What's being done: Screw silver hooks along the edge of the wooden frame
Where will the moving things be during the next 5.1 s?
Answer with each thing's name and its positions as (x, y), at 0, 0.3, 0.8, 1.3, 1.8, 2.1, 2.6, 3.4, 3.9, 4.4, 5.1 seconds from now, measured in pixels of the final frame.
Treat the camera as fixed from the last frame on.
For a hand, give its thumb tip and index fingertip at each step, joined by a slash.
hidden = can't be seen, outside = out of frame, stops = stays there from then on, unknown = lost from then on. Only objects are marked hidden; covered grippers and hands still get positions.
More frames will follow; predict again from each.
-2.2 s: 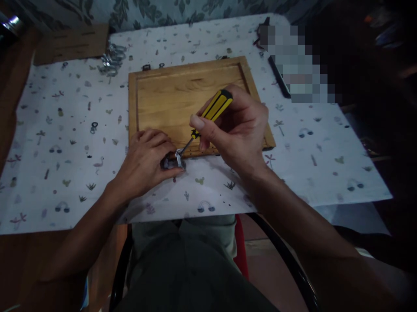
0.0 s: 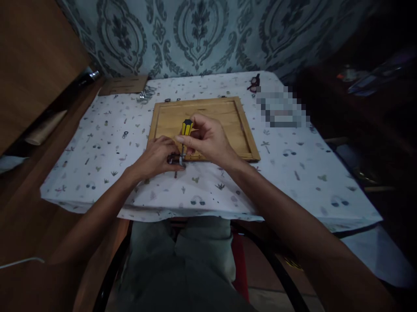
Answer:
yellow and black screwdriver: (185, 136) (186, 135) (189, 133) (193, 126) (191, 129) (190, 131) (183, 128) (185, 127) (193, 125) (192, 125) (186, 127)
right hand: (172, 143)/(190, 136) (175, 143)/(188, 138) (183, 133)/(188, 135) (186, 121)/(195, 128) (185, 125)/(194, 130) (181, 131)/(193, 133) (179, 129)/(181, 123) (172, 134)/(187, 133) (182, 130)/(191, 131) (182, 129)/(189, 133) (178, 133)/(185, 133)

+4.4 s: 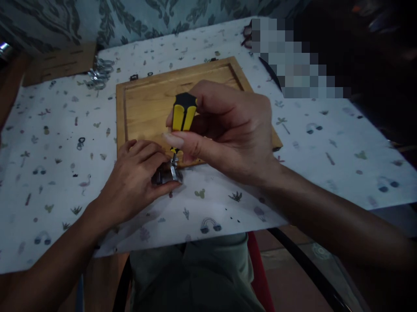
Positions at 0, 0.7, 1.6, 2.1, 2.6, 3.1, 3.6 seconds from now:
yellow and black screwdriver: (181, 124) (168, 130) hidden (175, 273) (151, 304) (114, 229) (123, 211)
left hand: (181, 180)/(169, 167) (180, 179)/(171, 163) (169, 177)/(160, 159) unknown
right hand: (157, 144)/(177, 138) (150, 154)/(169, 140) unknown

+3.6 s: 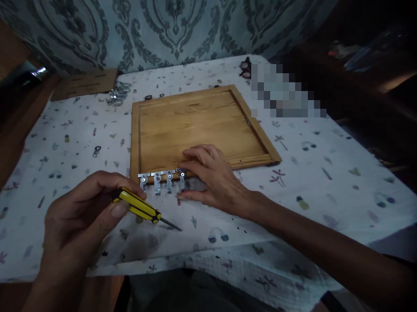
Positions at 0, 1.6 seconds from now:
yellow and black screwdriver: (145, 210) (151, 159)
left hand: (134, 192)/(139, 192) (143, 153)/(132, 142)

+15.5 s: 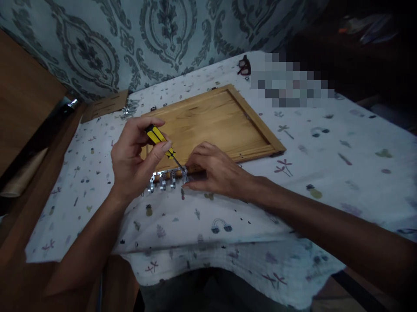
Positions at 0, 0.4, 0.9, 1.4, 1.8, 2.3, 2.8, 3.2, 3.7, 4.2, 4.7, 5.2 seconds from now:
yellow and black screwdriver: (164, 146) (163, 147) (167, 149) (166, 146) (166, 145) (156, 139) (167, 144) stops
left hand: (169, 143)/(163, 125) (167, 142)/(164, 123) (175, 153)/(174, 121) (179, 154)/(172, 115) (176, 150)/(171, 117) (161, 139)/(148, 106) (175, 149)/(170, 114) (174, 153)/(169, 118) (173, 154)/(177, 116) (172, 158)/(180, 119) (171, 151)/(172, 117) (170, 149)/(174, 121)

